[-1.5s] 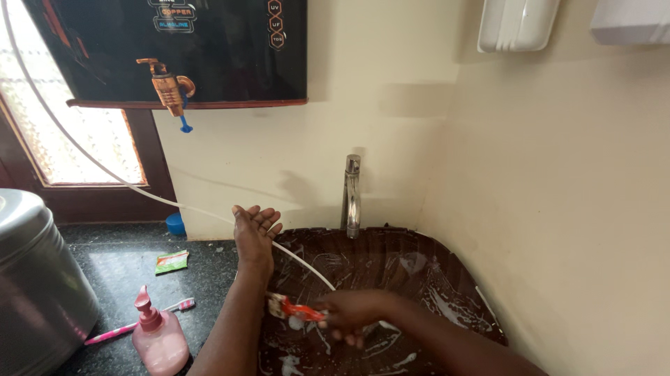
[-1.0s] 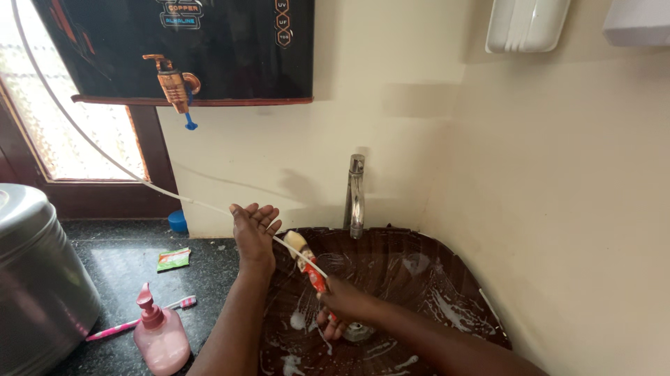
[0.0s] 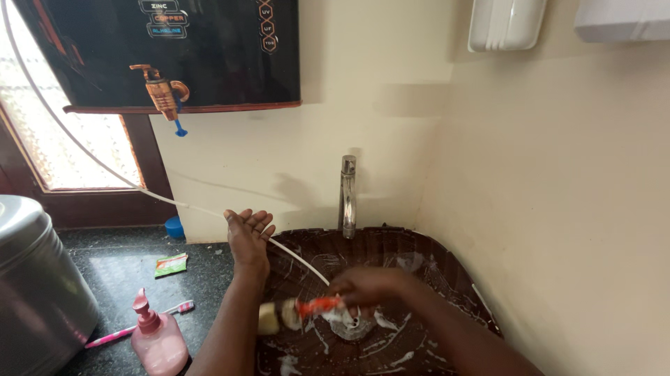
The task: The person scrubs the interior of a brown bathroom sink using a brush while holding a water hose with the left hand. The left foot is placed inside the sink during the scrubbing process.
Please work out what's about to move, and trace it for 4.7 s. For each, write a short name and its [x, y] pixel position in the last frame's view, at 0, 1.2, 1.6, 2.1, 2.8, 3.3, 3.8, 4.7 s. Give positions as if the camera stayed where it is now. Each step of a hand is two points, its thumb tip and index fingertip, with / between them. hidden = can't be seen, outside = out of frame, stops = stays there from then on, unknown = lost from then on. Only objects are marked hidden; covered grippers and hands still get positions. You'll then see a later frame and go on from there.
red-handled paintbrush: [306, 309] [302, 310] [334, 317] [324, 316] [363, 270] [367, 267] [350, 282] [379, 276]
left hand: [226, 213]/[251, 210] [227, 212]/[252, 209] [229, 211]/[254, 209] [234, 210]/[259, 209] [224, 219]/[260, 213] [249, 221]/[276, 220] [250, 231]/[274, 229] [256, 230]/[282, 227]
right hand: [338, 302]/[327, 301] [317, 266]/[314, 264] [329, 301]/[329, 305] [321, 298]/[319, 300] [361, 266]/[360, 262] [357, 265]/[362, 264] [351, 285]/[345, 283] [377, 270]/[372, 273]

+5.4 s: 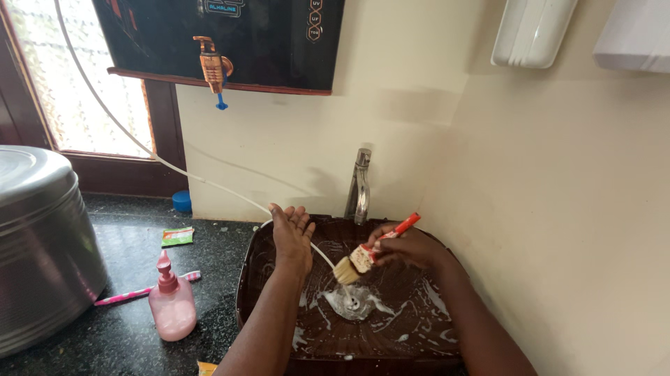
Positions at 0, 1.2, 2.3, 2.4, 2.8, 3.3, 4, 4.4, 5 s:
red-handled paintbrush: [374, 250] [363, 260] [385, 278] [364, 282] [399, 261] [406, 256] [382, 274] [366, 289] [362, 255]
right hand: [373, 248]/[369, 250] [367, 263]/[360, 262] [385, 280]/[377, 276] [369, 283]/[360, 281] [398, 267]/[391, 262] [402, 258]/[398, 255] [382, 273]/[377, 272] [370, 287]/[364, 284] [361, 262]/[359, 255]

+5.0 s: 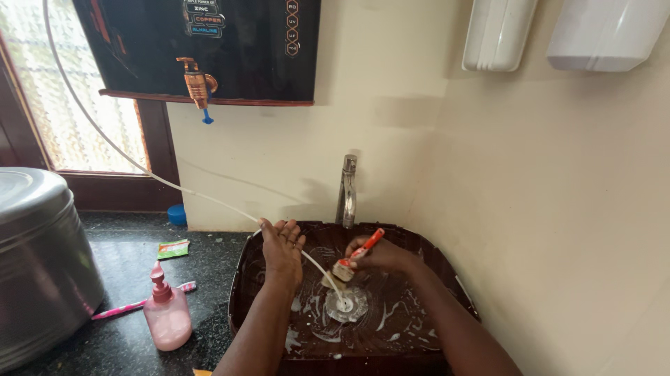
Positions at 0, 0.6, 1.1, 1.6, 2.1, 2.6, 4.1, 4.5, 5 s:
red-handled paintbrush: [352, 259] [373, 259] [378, 282] [366, 247] [338, 256] [392, 231] [438, 266] [449, 280] [430, 252]
left hand: [260, 222]/[283, 222] [259, 222]/[282, 222] [262, 223]/[284, 223] [297, 205]/[306, 212] [298, 208]/[310, 217] [297, 206]/[312, 213] [300, 203]/[315, 208] stops
right hand: [350, 266]/[349, 259] [370, 260]/[369, 257] [375, 273]/[373, 270] [360, 241]/[363, 243] [340, 256]/[333, 253] [387, 229]/[383, 229] [434, 262]/[430, 262] [445, 277]/[443, 280] [432, 256]/[428, 260]

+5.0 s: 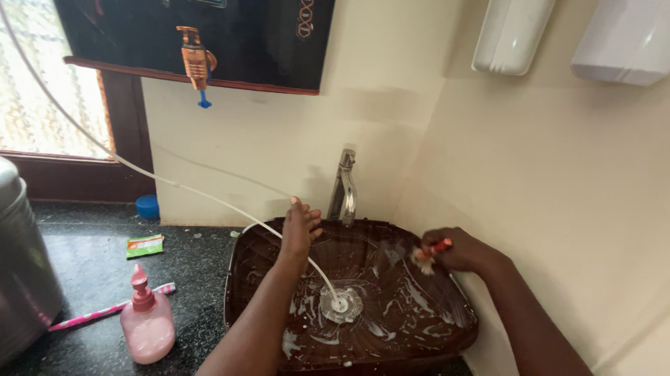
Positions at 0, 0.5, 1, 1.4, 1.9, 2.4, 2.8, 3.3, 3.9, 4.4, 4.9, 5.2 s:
red-handled paintbrush: [430, 253] [393, 312] [451, 308] [328, 318] [399, 308] [373, 304] [368, 258] [351, 271] [344, 267] [342, 271] [346, 270] [357, 259]
left hand: [294, 200]/[306, 206] [294, 200]/[308, 205] [294, 200]/[307, 206] [291, 201]/[304, 208] [291, 203]/[303, 209] [291, 203]/[302, 210] [289, 205]/[305, 214] [268, 204]/[292, 211] stops
right hand: [432, 257]/[429, 261] [390, 304]/[388, 307] [445, 296]/[442, 304] [332, 311]/[320, 318] [385, 299]/[391, 314] [368, 300]/[364, 303] [365, 251]/[365, 254] [346, 287]/[334, 283] [342, 295]/[341, 290] [342, 303]/[338, 294] [345, 302]/[344, 292] [349, 285]/[341, 278]

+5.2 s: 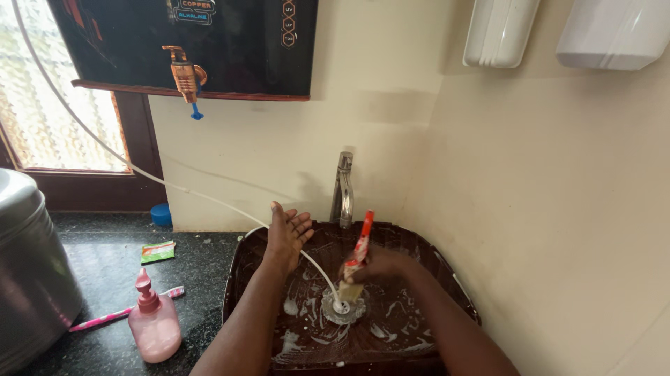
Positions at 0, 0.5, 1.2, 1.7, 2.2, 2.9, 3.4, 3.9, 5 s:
red-handled paintbrush: [357, 258] [368, 272] [366, 238] [357, 243] [348, 244] [353, 240] [378, 233] [378, 245] [352, 254]
right hand: [349, 284]/[342, 276] [361, 273]/[355, 272] [355, 245]/[357, 235] [358, 251]/[354, 248] [346, 246]/[341, 243] [353, 244]/[348, 242] [385, 228]/[385, 224] [381, 229]/[382, 230] [356, 252]/[352, 248]

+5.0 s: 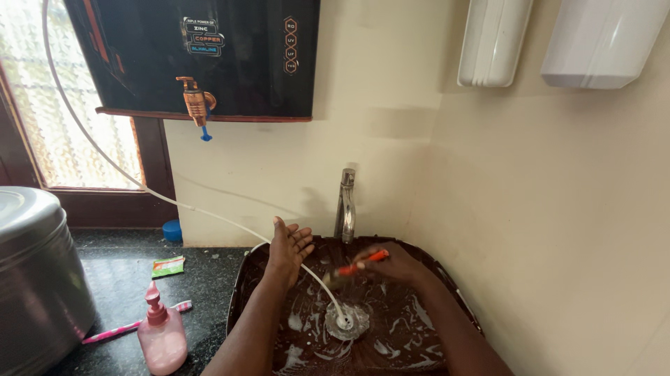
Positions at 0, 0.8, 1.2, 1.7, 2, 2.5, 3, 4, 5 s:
red-handled paintbrush: [355, 267] [344, 265] [336, 277] [397, 248] [373, 248] [418, 257] [436, 276] [351, 323] [371, 289]
left hand: [275, 220]/[297, 225] [274, 220]/[295, 225] [273, 220]/[293, 225] [273, 219]/[294, 223] [274, 220]/[295, 224] [274, 220]/[295, 225] [277, 221]/[298, 225] [294, 237]/[294, 245] [284, 237]/[289, 244]
right hand: [359, 265]/[356, 261] [350, 268]/[347, 263] [346, 283]/[338, 269] [397, 252]/[394, 244] [376, 252]/[371, 247] [416, 247]/[418, 245] [420, 256]/[425, 254] [329, 309]/[339, 304] [359, 266]/[363, 267]

